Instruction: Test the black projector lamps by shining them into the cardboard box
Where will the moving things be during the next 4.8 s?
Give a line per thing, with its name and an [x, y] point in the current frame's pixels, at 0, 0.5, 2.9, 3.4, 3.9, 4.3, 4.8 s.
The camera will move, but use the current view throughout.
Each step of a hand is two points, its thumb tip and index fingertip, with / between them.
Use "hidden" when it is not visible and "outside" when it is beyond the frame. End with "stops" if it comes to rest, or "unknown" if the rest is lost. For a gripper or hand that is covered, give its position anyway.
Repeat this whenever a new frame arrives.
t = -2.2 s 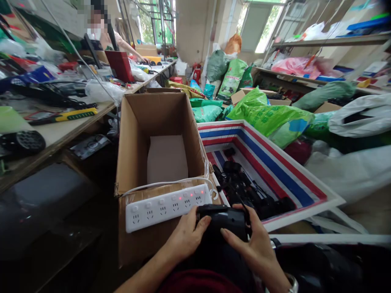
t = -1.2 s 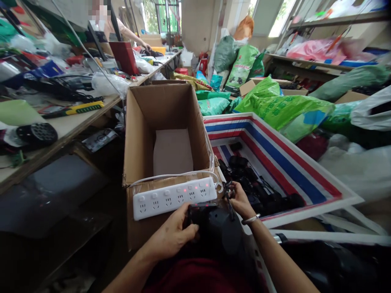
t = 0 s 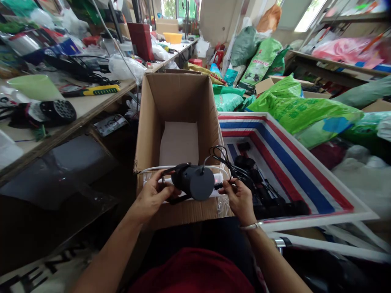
black projector lamp: [194, 181] [197, 172] [198, 160] [199, 160] [204, 162] [203, 164] [232, 194]
left hand: [178, 185]/[175, 173] [181, 176]/[178, 166] [185, 159]/[184, 155] [186, 161]/[184, 154] [186, 161]/[185, 156] [192, 173]/[193, 163] [225, 218]/[225, 192]
right hand: [225, 180]/[225, 183] [217, 181]/[219, 183] unknown

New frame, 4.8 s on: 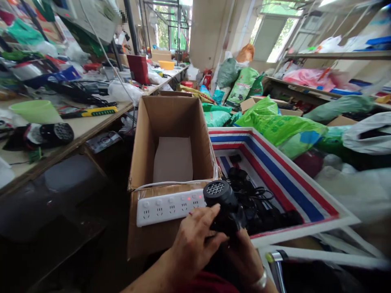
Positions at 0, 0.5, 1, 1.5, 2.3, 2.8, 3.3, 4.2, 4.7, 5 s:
black projector lamp: [224, 207] [235, 218] [273, 257] [272, 261] [262, 259] [261, 259] [263, 261] [280, 277] [273, 270] [265, 263]
small mallet with yellow and black tips: [278, 269] [278, 269] [291, 278] [300, 284] [327, 288] outside [340, 292] [330, 274] [320, 266] [322, 281]
left hand: [219, 232]/[217, 205] [248, 251]/[225, 208] [272, 280]/[259, 237] [269, 279]/[263, 243] [262, 254]/[254, 252] [261, 255]/[250, 250] [264, 258]/[252, 250] [271, 292]/[272, 256] [269, 287]/[262, 248] [258, 274]/[255, 246]

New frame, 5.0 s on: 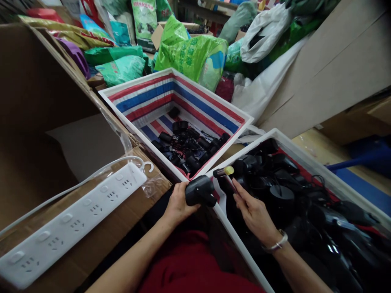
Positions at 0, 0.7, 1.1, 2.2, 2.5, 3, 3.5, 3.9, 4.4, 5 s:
black projector lamp: [200, 192] [201, 192] [201, 192] [190, 187] [189, 192] [197, 203] [205, 201] [207, 214] [206, 212] [204, 199]
small mallet with yellow and black tips: [230, 180] [229, 181] [222, 187] [235, 180] [230, 176] [218, 174] [226, 175] [226, 176] [218, 181] [227, 187]
left hand: [198, 203]/[191, 185] [197, 205]/[191, 186] [198, 205]/[191, 187] [186, 191]/[186, 186] [178, 189]/[194, 199] [180, 190]/[199, 222] [201, 223]/[194, 193] [192, 224]/[205, 206] [194, 213]/[202, 208] [198, 196]/[201, 202]
right hand: [237, 196]/[233, 179] [235, 198]/[231, 180] [232, 201]/[226, 184] [232, 194]/[229, 189] [224, 190]/[223, 187] [216, 217]/[210, 181] [224, 190]/[218, 183] [218, 187]/[222, 188] [213, 197]/[214, 196] [237, 202]/[232, 185]

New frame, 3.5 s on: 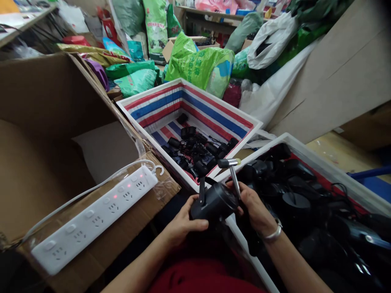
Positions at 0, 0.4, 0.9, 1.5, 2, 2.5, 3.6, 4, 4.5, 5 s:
black projector lamp: [213, 204] [215, 217] [214, 215] [212, 203] [211, 206] [213, 199] [194, 205] [206, 228] [190, 205] [202, 191]
small mallet with yellow and black tips: [234, 178] [234, 180] [226, 185] [235, 191] [238, 196] [227, 176] [210, 174] stops
left hand: [209, 225]/[202, 196] [201, 225]/[213, 209] [203, 215]/[210, 211] [206, 200]/[210, 206] [206, 201]/[210, 207] [209, 219]/[200, 198] [192, 227]/[179, 195] [197, 268]/[196, 203] [180, 228]/[182, 195] [179, 214]/[189, 189]
right hand: [231, 193]/[226, 187] [226, 191]/[230, 193] [221, 201]/[223, 201] [246, 207]/[240, 190] [250, 211]/[248, 192] [231, 190]/[230, 178] [223, 184]/[226, 171] [225, 169]/[196, 189] [219, 204]/[205, 177] [213, 176]/[213, 167]

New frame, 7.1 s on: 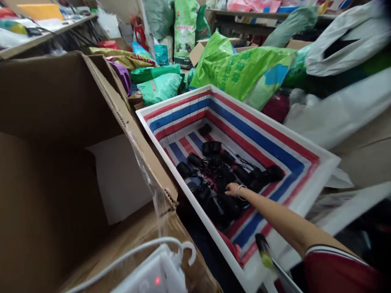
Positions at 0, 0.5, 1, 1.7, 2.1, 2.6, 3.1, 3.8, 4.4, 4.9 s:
black projector lamp: hidden [227, 202] [225, 203] hidden hidden outside hidden outside outside outside
right hand: [223, 188]/[224, 188] [217, 184]/[218, 186] [242, 175]/[248, 180] unknown

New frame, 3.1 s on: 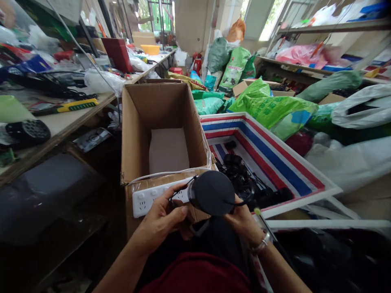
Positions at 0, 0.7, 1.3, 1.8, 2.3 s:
black projector lamp: [210, 195] [171, 167] [166, 165] [165, 149] [161, 153]
left hand: [189, 208]/[186, 186] [155, 186]/[151, 171] [156, 182]/[151, 170] [156, 162]/[150, 150] [155, 164]/[149, 154]
right hand: [217, 208]/[215, 196] [209, 183]/[209, 183] [202, 188]/[200, 186] [203, 189]/[200, 186] [204, 190]/[200, 186]

